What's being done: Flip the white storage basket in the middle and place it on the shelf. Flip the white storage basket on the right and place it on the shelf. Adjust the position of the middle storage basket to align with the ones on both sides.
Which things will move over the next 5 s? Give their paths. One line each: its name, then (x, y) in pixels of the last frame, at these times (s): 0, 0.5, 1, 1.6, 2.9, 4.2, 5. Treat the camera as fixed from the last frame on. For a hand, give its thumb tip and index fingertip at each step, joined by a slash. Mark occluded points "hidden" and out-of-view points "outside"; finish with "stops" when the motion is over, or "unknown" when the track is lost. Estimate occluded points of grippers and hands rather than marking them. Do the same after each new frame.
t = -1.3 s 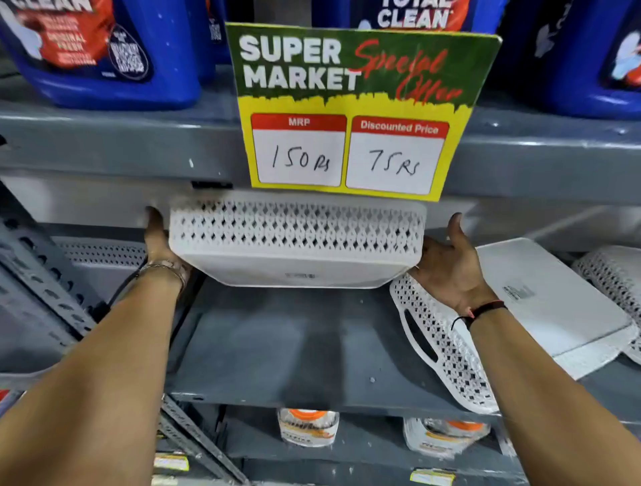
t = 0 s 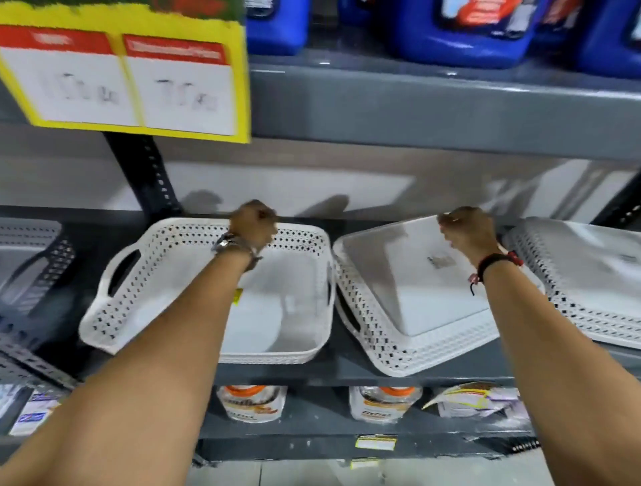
white perforated storage basket: (431, 291) (440, 290) (472, 253) (448, 299) (457, 298) (446, 299) (433, 299)
white perforated storage basket: (588, 279) (588, 279) (588, 279) (588, 279) (578, 255) (630, 301) (626, 296)
left hand: (275, 217)/(275, 230) (378, 255)/(346, 275) (332, 242)/(333, 258) (347, 277)/(346, 287) (557, 224)/(533, 245) (516, 242)/(501, 217) (343, 276)/(326, 251)
right hand: (439, 219)/(439, 236) (494, 235)/(490, 251) (555, 222)/(545, 233) (525, 280)/(519, 275) outside (567, 267)/(564, 251) (535, 282)/(536, 256)

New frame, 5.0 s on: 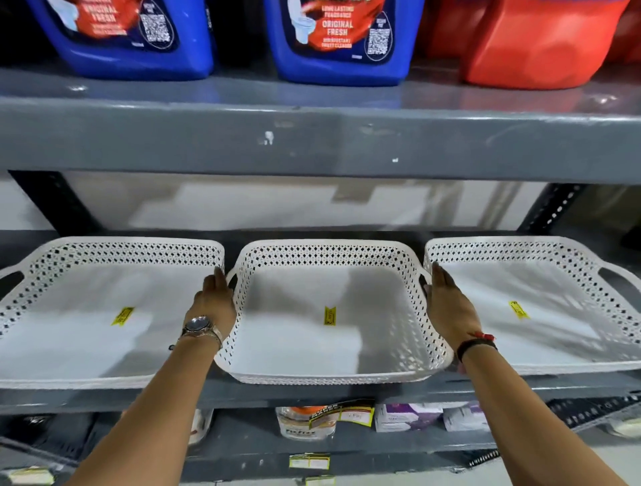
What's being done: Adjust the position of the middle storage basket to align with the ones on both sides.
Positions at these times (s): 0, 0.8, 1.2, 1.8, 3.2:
white perforated storage basket: (333, 311) (329, 290) (328, 305) (329, 311) (329, 312)
left hand: (227, 291)/(215, 266) (231, 276)/(231, 248) (225, 294)/(226, 259) (223, 298)/(224, 263) (220, 303)/(223, 265)
right hand: (431, 290)/(435, 262) (426, 278)/(420, 250) (433, 291)/(424, 261) (434, 293)/(427, 265) (433, 296)/(424, 267)

